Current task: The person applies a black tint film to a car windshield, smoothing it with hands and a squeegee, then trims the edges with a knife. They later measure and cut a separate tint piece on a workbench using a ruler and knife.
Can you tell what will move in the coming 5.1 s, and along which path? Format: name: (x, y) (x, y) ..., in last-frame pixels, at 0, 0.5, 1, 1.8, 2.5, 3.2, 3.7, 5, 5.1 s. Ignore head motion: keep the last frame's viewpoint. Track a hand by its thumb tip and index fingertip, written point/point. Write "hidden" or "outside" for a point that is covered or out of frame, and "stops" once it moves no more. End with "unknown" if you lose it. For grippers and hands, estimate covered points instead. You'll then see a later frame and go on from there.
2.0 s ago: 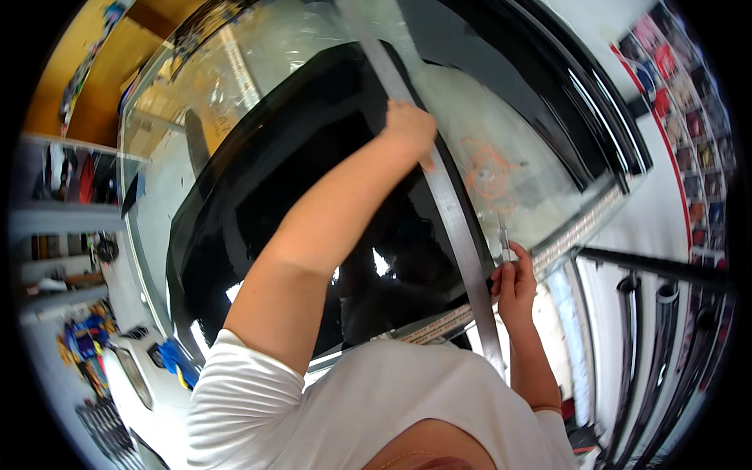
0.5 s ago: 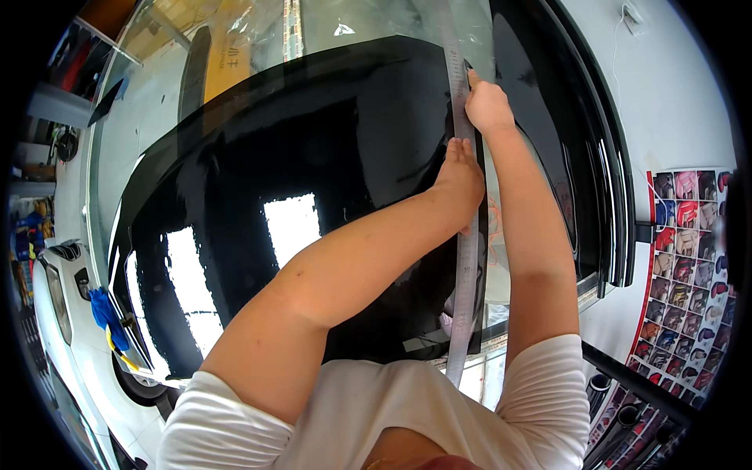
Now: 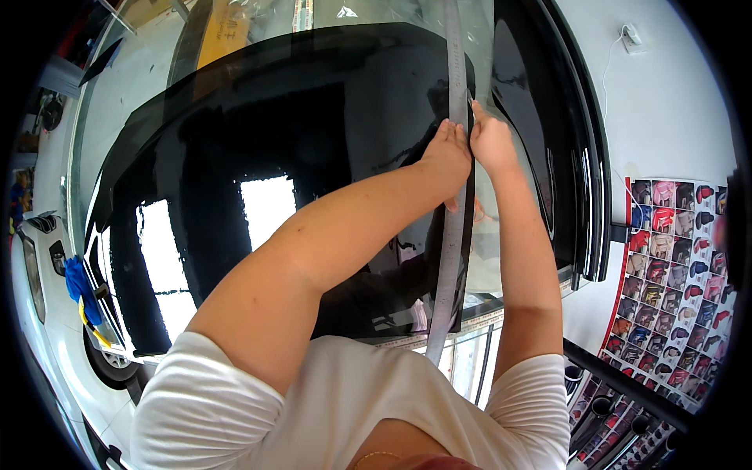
long steel ruler: (456, 182) (455, 198) (451, 221) (441, 218) (437, 208) (435, 220) (452, 194) (536, 156) (540, 157)
slim metal utility knife: (472, 103) (473, 182) (452, 337) (465, 248) (466, 227) (455, 418) (443, 334) (525, 313) (524, 315)
large black tint film sheet: (288, 164) (288, 164) (288, 164) (288, 164) (288, 164) (288, 164) (265, 168) (244, 147) (238, 146)
narrow black film offcut strip: hidden hidden (475, 243) (475, 243) (488, 229) hidden hidden hidden hidden
left hand: (445, 204)/(462, 138) (445, 200)/(457, 138) (446, 194)/(469, 138) (439, 196)/(461, 120) (435, 193)/(454, 123) (436, 191)/(453, 125) (364, 252)/(328, 199) (311, 237)/(260, 175) (304, 230)/(257, 167)
right hand: (477, 124)/(476, 105) (478, 209)/(474, 182) (451, 370)/(454, 340) (469, 261)/(467, 252) (457, 238)/(462, 240) (445, 419)/(451, 423) (417, 349)/(449, 333) (493, 321)/(519, 304) (491, 322)/(519, 304)

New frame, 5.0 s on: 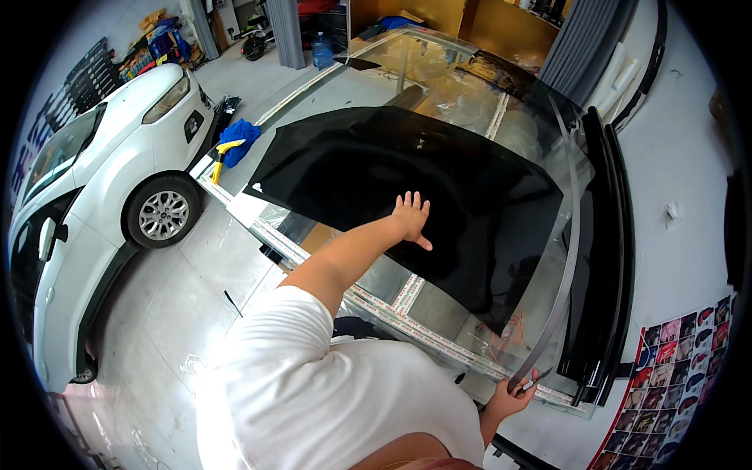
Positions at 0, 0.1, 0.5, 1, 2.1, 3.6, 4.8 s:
long steel ruler: (573, 253) (576, 252) (577, 260) (578, 240) (555, 226) (481, 307) (468, 338)
slim metal utility knife: (535, 381) (534, 381) (528, 391) (522, 391) (507, 372) (452, 429) (446, 460)
large black tint film sheet: (414, 188) (411, 185) (413, 192) (411, 196) (420, 158) (459, 246) (459, 246)
left hand: (428, 250)/(426, 200) (426, 245)/(426, 195) (438, 236)/(424, 193) (265, 185)/(246, 185) (418, 208)/(420, 172) (498, 256)/(507, 266) (480, 255)/(472, 230)
right hand: (507, 380)/(533, 371) (505, 379)/(533, 370) (499, 386)/(530, 378) (492, 386)/(522, 378) (484, 364)/(515, 355) (440, 424)/(451, 418) (439, 455)/(443, 461)

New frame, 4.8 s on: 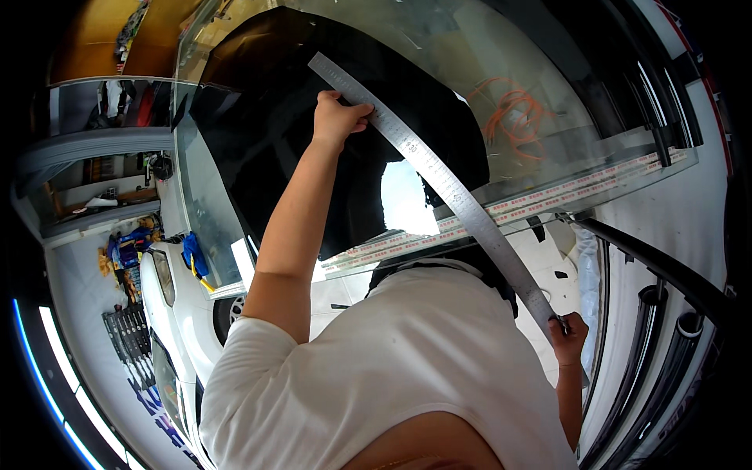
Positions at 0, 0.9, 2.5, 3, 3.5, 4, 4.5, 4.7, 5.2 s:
long steel ruler: (452, 193) (455, 194) (460, 207) stops
left hand: (369, 108)/(341, 97) (432, 198)/(435, 169) unknown

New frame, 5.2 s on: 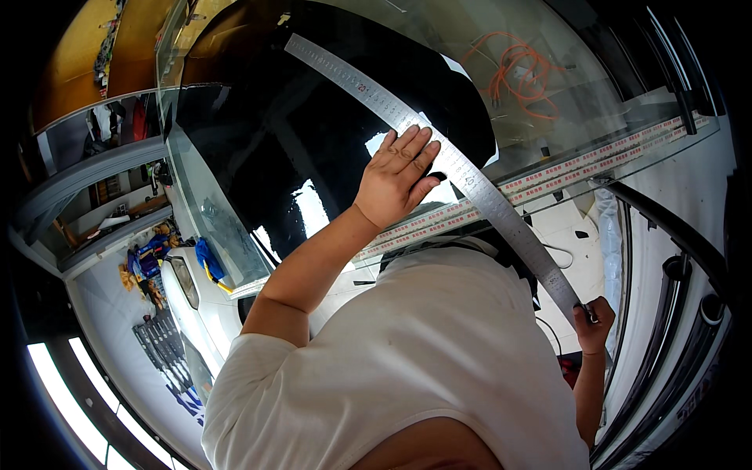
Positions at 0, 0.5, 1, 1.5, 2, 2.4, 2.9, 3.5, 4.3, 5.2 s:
long steel ruler: (470, 182) (470, 178) (468, 162) (470, 157) (475, 157) (482, 159) (479, 164) (472, 162) (456, 137) (478, 39)
slim metal utility knife: (590, 313) (596, 263) (479, 149) (482, 152) (498, 167) (518, 175) (506, 137) (495, 119) (657, 190) (526, 70)
large black tint film sheet: (329, 123) (329, 123) (329, 123) (329, 123) (329, 123) (329, 123) (329, 123) (329, 123) (329, 123) (298, 109)
left hand: (438, 180)/(437, 145) (455, 180)/(438, 145) (471, 177)/(445, 142) (474, 177)/(446, 141) (474, 177)/(452, 149) (478, 172)/(456, 146) (474, 149)/(454, 140) (470, 156)/(450, 140) (475, 164)/(454, 136) (380, 187)/(332, 169)
right hand: (577, 309)/(587, 316) (590, 263)/(594, 239) (510, 182)/(486, 143) (510, 181)/(483, 141) (524, 201)/(495, 159) (543, 205)/(520, 169) (489, 145)/(487, 107) (489, 133)/(499, 125) (635, 206)/(634, 207) (522, 97)/(519, 49)

